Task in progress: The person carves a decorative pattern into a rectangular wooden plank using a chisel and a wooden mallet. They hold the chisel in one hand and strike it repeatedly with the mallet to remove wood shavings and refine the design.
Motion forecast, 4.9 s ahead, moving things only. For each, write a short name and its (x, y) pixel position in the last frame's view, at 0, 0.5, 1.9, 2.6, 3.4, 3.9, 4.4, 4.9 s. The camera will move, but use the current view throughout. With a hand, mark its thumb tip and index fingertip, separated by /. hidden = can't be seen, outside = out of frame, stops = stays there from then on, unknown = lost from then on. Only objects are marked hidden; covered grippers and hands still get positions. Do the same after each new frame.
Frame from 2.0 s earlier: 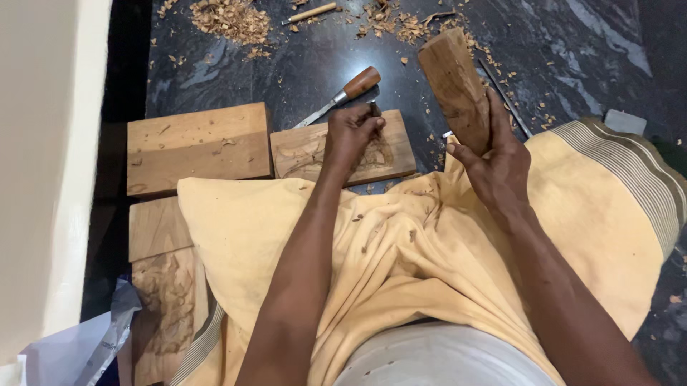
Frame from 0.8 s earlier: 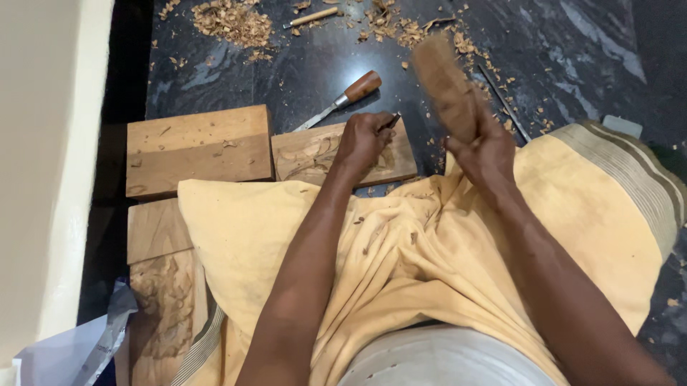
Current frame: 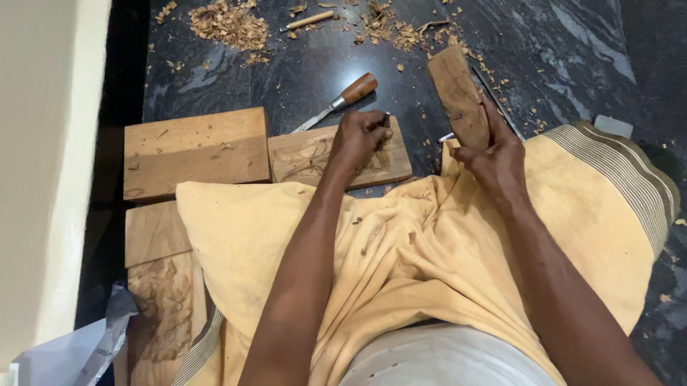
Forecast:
wooden block mallet: (459, 96) (469, 85) (441, 111) (439, 85) (426, 99) (441, 89) (438, 90) (403, 84)
small dark metal chisel: (383, 123) (387, 132) (357, 117) (379, 123) (380, 124) (355, 89) (370, 111) (372, 117)
left hand: (390, 130)/(386, 136) (390, 136)/(389, 138) (363, 109)/(363, 99) (380, 128)/(382, 130) (375, 123)/(378, 136) (359, 87)/(362, 74) (374, 122)/(381, 115) (374, 126)/(382, 117)
right hand: (455, 153)/(480, 96) (451, 143)/(498, 86) (438, 164)/(461, 109) (431, 140)/(469, 76) (432, 153)/(451, 90) (437, 145)/(463, 90) (431, 145)/(460, 93) (422, 132)/(440, 65)

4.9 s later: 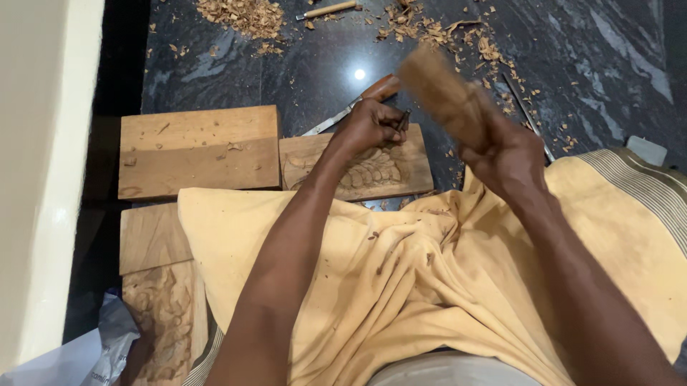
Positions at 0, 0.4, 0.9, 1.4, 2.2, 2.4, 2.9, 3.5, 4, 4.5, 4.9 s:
wooden block mallet: (443, 96) (449, 87) (480, 83) (471, 79) (436, 71) (428, 88) (457, 73) (426, 38) (410, 54) (407, 72) (446, 61)
small dark metal chisel: (400, 125) (398, 126) (377, 98) (385, 114) (388, 120) (384, 119) (368, 116) (374, 113) (375, 114) (374, 121) (351, 98)
left hand: (402, 135)/(410, 126) (395, 137)/(405, 126) (381, 102)/(388, 87) (385, 125)/(392, 117) (386, 129)/(392, 84) (388, 127)/(397, 84) (371, 116)/(377, 101) (377, 115)/(384, 109) (378, 119)/(384, 114) (376, 124)/(383, 115) (353, 97)/(358, 86)
right hand: (460, 149)/(488, 79) (453, 143)/(475, 71) (466, 141)/(496, 82) (461, 140)/(493, 81) (446, 125)/(461, 59) (454, 144)/(456, 83) (454, 137)/(486, 67) (435, 105)/(457, 25) (434, 112)/(435, 40) (438, 125)/(431, 59) (451, 122)/(473, 53)

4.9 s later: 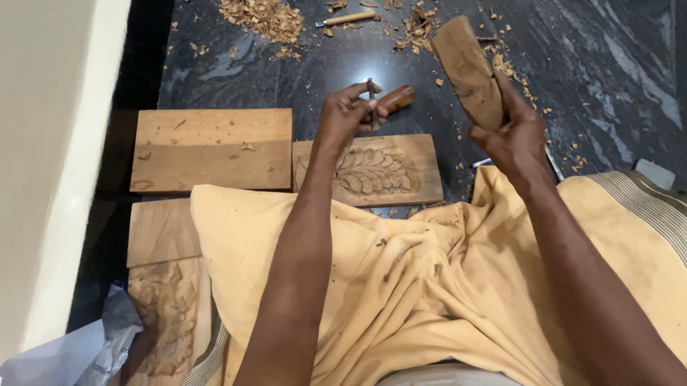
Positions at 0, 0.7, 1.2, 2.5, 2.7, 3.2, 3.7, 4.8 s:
wooden block mallet: (469, 73) (421, 82) (442, 63) (415, 71) (431, 56) (411, 45) (431, 51) (449, 63)
small dark metal chisel: (371, 103) (386, 120) (373, 110) (383, 124) (369, 110) (380, 118) (383, 124) (383, 116)
left hand: (373, 102)/(380, 92) (388, 126)/(395, 117) (374, 111)/(379, 101) (388, 126)/(392, 118) (370, 112)/(374, 102) (384, 120)/(390, 111) (385, 125)/(392, 117) (387, 117)/(396, 112)
right hand: (470, 132)/(496, 67) (456, 128)/(445, 68) (455, 123)/(469, 53) (448, 92)/(444, 64) (445, 116)/(460, 47) (441, 104)/(444, 31) (443, 108)/(458, 41) (450, 125)/(479, 59)

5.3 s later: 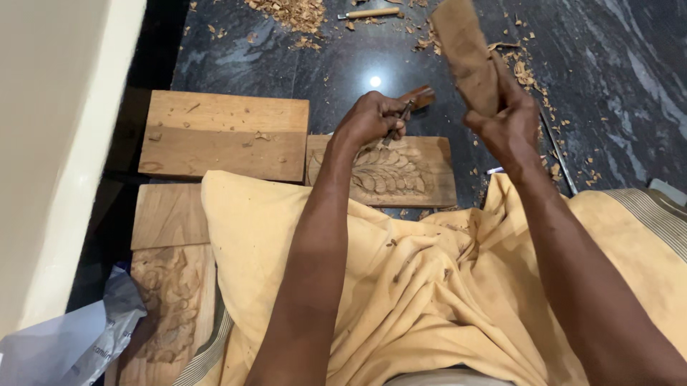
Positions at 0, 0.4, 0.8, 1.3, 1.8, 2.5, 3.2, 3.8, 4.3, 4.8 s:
wooden block mallet: (467, 57) (423, 88) (443, 55) (422, 35) (397, 64) (420, 34) (444, 45) (417, 76) (450, 33) (412, 79)
small dark metal chisel: (399, 120) (396, 125) (371, 105) (377, 115) (379, 118) (382, 114) (376, 109) (385, 117) (375, 111) (383, 115)
left hand: (403, 122)/(408, 120) (399, 123)/(406, 120) (374, 111)/(378, 104) (382, 119)/(384, 113) (384, 124)/(386, 116) (389, 119)/(390, 111) (385, 112)/(387, 105) (388, 122)/(392, 116) (381, 116)/(384, 108) (387, 119)/(393, 112)
right hand: (466, 120)/(489, 58) (460, 130)/(451, 74) (466, 115)/(476, 43) (445, 91)/(456, 13) (439, 105)/(422, 41) (455, 87)/(451, 15) (464, 104)/(476, 30) (449, 123)/(443, 60) (471, 97)/(485, 21) (452, 122)/(440, 64)

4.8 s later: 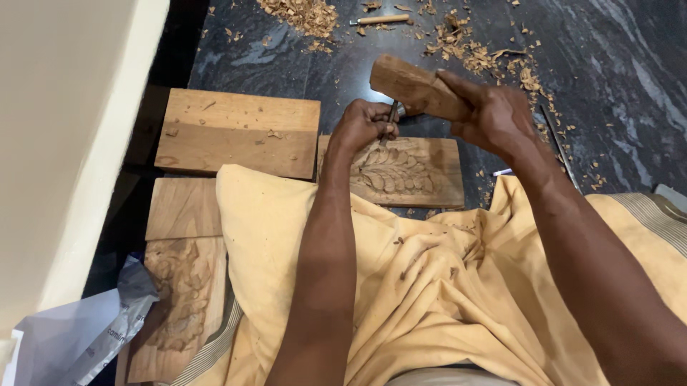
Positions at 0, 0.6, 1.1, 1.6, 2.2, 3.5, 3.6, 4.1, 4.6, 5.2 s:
wooden block mallet: (420, 88) (418, 65) (433, 39) (413, 54) (407, 78) (399, 65) (401, 54) (412, 40) (395, 72) (406, 69)
small dark metal chisel: (390, 122) (384, 121) (376, 117) (383, 116) (380, 121) (374, 117) (374, 116) (363, 109) (373, 116) (377, 121)
left hand: (393, 126)/(399, 119) (389, 129)/(392, 118) (378, 117)/(383, 114) (383, 119)/(390, 115) (384, 126)/(384, 118) (375, 118)/(378, 113) (374, 118)/(377, 113) (371, 110)/(371, 104) (377, 117)/(381, 108) (383, 125)/(384, 113)
right hand: (456, 130)/(446, 74) (450, 110)/(448, 54) (462, 93)/(465, 21) (437, 107)/(443, 42) (447, 108)/(432, 59) (418, 107)/(421, 50) (420, 105)/(428, 40) (442, 96)/(444, 31) (443, 106)/(428, 60) (442, 107)/(429, 54)

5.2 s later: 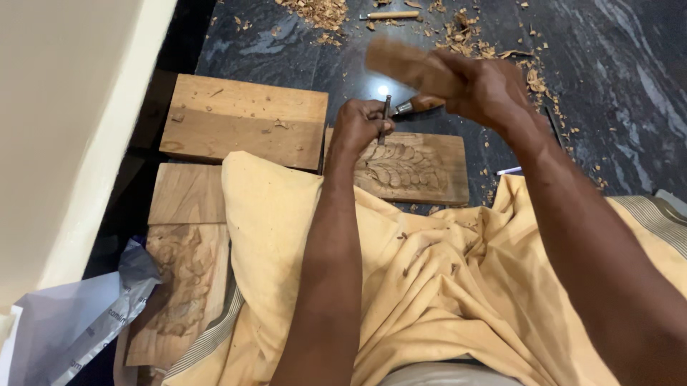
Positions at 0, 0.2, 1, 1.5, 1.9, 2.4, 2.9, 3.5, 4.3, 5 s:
wooden block mallet: (415, 68) (413, 78) (425, 39) (394, 58) (396, 72) (389, 81) (419, 33) (373, 79) (393, 23) (373, 88)
small dark metal chisel: (384, 119) (386, 119) (373, 116) (376, 117) (376, 121) (374, 127) (365, 128) (368, 124) (362, 127) (373, 127)
left hand: (390, 124)/(392, 111) (390, 123)/(392, 112) (380, 117)/(381, 111) (381, 120)/(384, 113) (381, 123)/(382, 122) (378, 120)/(378, 125) (371, 127)/(370, 124) (376, 124)/(376, 122) (366, 124)/(368, 125) (376, 130)/(377, 125)
right hand: (451, 107)/(440, 53) (455, 112)/(439, 60) (441, 96)/(455, 26) (422, 102)/(422, 39) (436, 100)/(419, 59) (435, 114)/(414, 66) (453, 89)/(457, 11) (424, 103)/(395, 61) (429, 67)/(428, 0) (429, 96)/(392, 60)

